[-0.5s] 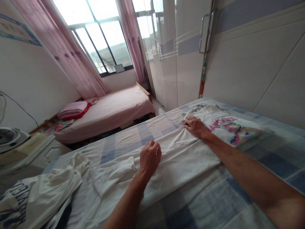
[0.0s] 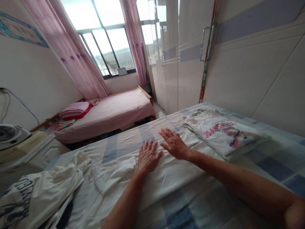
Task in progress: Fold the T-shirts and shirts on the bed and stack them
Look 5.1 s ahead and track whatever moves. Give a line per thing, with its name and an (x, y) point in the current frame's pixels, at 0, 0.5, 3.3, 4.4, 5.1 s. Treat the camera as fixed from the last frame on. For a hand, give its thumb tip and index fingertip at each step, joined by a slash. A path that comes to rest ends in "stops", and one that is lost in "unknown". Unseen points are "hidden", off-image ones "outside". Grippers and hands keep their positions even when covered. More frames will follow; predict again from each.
white T-shirt with bow print: (157, 172) (155, 172) hidden (185, 153) (182, 158)
right hand: (163, 142)/(162, 132) (183, 138)/(187, 130) (180, 141)/(178, 136) (190, 125)/(189, 126) (209, 155)/(210, 156)

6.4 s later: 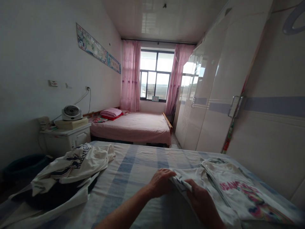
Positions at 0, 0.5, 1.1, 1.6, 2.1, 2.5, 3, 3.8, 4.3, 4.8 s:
white T-shirt with bow print: (193, 181) (193, 187) (155, 178) (153, 186) (152, 186) (149, 183) (151, 179) (153, 178) (152, 170) (156, 173)
left hand: (174, 188)/(177, 178) (165, 149)/(164, 149) (140, 201)/(141, 200) (156, 191)/(156, 176) (151, 173)/(151, 166) (141, 169)/(135, 161) (153, 188)/(153, 177) (153, 217)/(165, 211) (144, 184)/(148, 182) (145, 188)/(150, 183)
right hand: (186, 188)/(181, 186) (199, 145)/(196, 144) (186, 195)/(177, 192) (162, 179)/(160, 170) (152, 170)/(152, 163) (158, 169)/(163, 164) (152, 182)/(151, 175) (175, 172)/(173, 172) (147, 193)/(142, 210) (166, 177)/(163, 178)

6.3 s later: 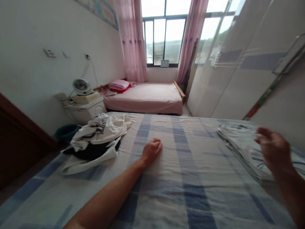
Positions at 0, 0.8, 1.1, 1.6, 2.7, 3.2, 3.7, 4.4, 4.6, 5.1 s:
cream T-shirt with navy IOKR lettering: (101, 129) (101, 129) (100, 129) (156, 148) (171, 139) (175, 144) (184, 131) (175, 138) (177, 133) (178, 163)
left hand: (161, 144)/(163, 147) (112, 127)/(113, 128) (118, 123)/(119, 125) (155, 134)/(155, 132) (133, 123)/(133, 122) (142, 141)/(140, 136) (131, 115)/(135, 111) (148, 152)/(152, 151) (148, 136)/(151, 136) (146, 131)/(143, 124)
right hand: (256, 137)/(257, 130) (185, 143)/(182, 140) (185, 143)/(182, 140) (186, 141)/(182, 140) (226, 123)/(224, 122) (206, 142)/(210, 138) (247, 122)/(250, 124) (197, 152)/(193, 149) (200, 141)/(197, 141) (210, 137)/(207, 134)

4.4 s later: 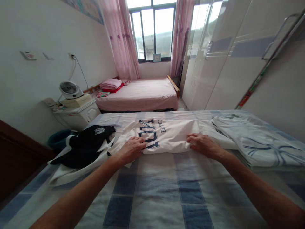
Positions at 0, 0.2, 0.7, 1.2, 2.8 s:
cream T-shirt with navy IOKR lettering: (167, 135) (167, 130) (171, 163) (173, 172) (166, 151)
left hand: (142, 152)/(145, 150) (139, 136)/(143, 136) (137, 130)/(135, 123) (125, 163)/(129, 164) (138, 146)/(139, 141)
right hand: (191, 146)/(187, 143) (193, 135)/(191, 136) (203, 130)/(201, 127) (222, 144)/(221, 146) (198, 133)/(198, 126)

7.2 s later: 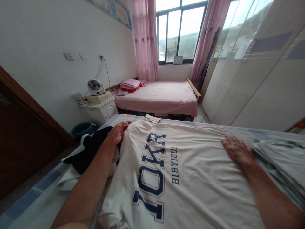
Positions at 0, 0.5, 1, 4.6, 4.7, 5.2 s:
cream T-shirt with navy IOKR lettering: (183, 172) (186, 174) (185, 178) (184, 172) stops
left hand: (128, 123)/(131, 121) (172, 162)/(175, 159) (140, 162)/(137, 161) (131, 127)/(131, 118) (129, 129)/(130, 126) (124, 125)/(126, 123)

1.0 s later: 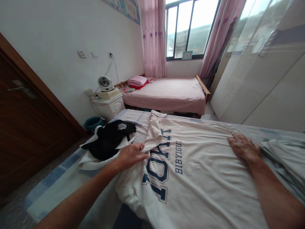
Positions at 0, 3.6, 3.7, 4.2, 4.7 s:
left hand: (147, 152)/(144, 150) (139, 121)/(139, 113) (137, 122)/(138, 120) (132, 119)/(135, 117) (138, 125)/(139, 125)
right hand: (229, 137)/(233, 133) (252, 145)/(250, 136) (251, 147)/(247, 138) (249, 149)/(243, 144) (249, 150)/(243, 144)

